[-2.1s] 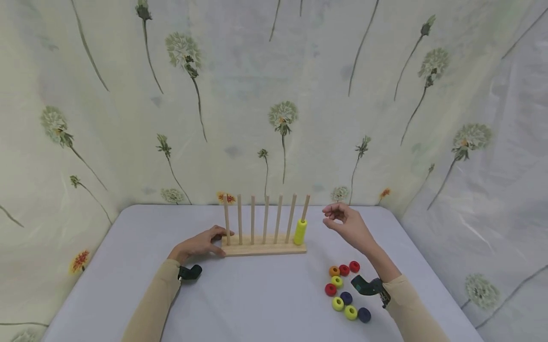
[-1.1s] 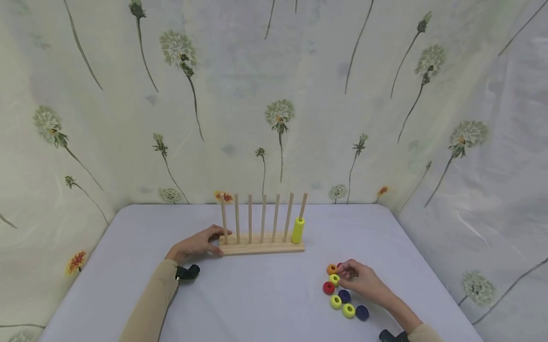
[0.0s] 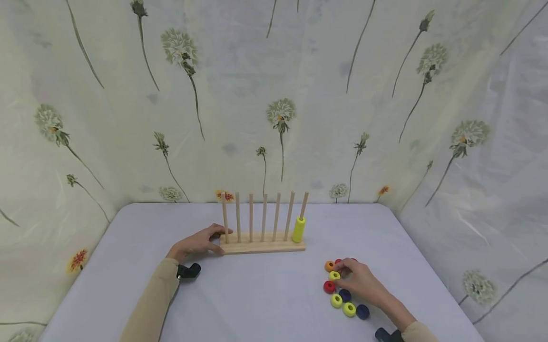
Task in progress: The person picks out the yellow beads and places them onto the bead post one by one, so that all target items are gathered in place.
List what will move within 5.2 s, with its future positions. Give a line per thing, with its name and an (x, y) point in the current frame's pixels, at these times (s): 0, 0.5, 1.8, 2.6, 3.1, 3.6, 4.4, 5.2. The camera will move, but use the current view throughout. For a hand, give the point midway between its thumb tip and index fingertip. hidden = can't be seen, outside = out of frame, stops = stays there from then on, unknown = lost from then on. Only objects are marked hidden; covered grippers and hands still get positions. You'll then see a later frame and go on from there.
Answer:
yellow bead: (335, 276) (336, 271) (318, 191) (308, 190) (301, 217) stops
right hand: (341, 272) (343, 267) (326, 192) (316, 190) (315, 191) (322, 197) (352, 268) (360, 300)

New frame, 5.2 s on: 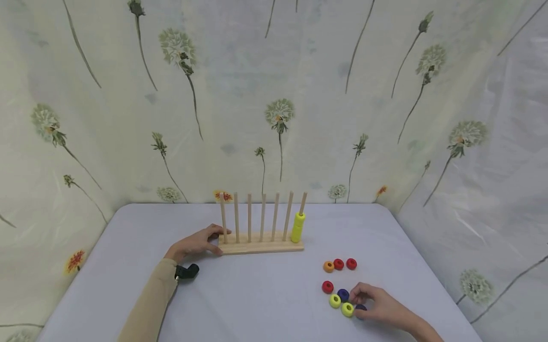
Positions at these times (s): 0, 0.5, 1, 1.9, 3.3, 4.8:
yellow bead: (348, 310) (347, 309) (351, 300) (324, 238) (307, 189) (302, 212)
right hand: (358, 300) (353, 301) (356, 295) (332, 235) (315, 188) (333, 233)

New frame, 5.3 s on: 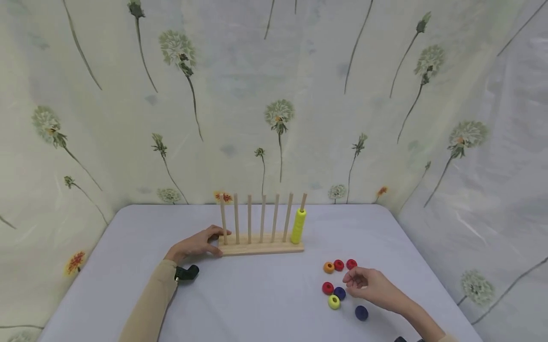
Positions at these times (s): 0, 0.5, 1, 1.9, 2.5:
yellow bead: (334, 302) (334, 302) (333, 301) (328, 233) (310, 191)
right hand: (352, 282) (348, 300) (339, 296) (334, 231) (318, 191)

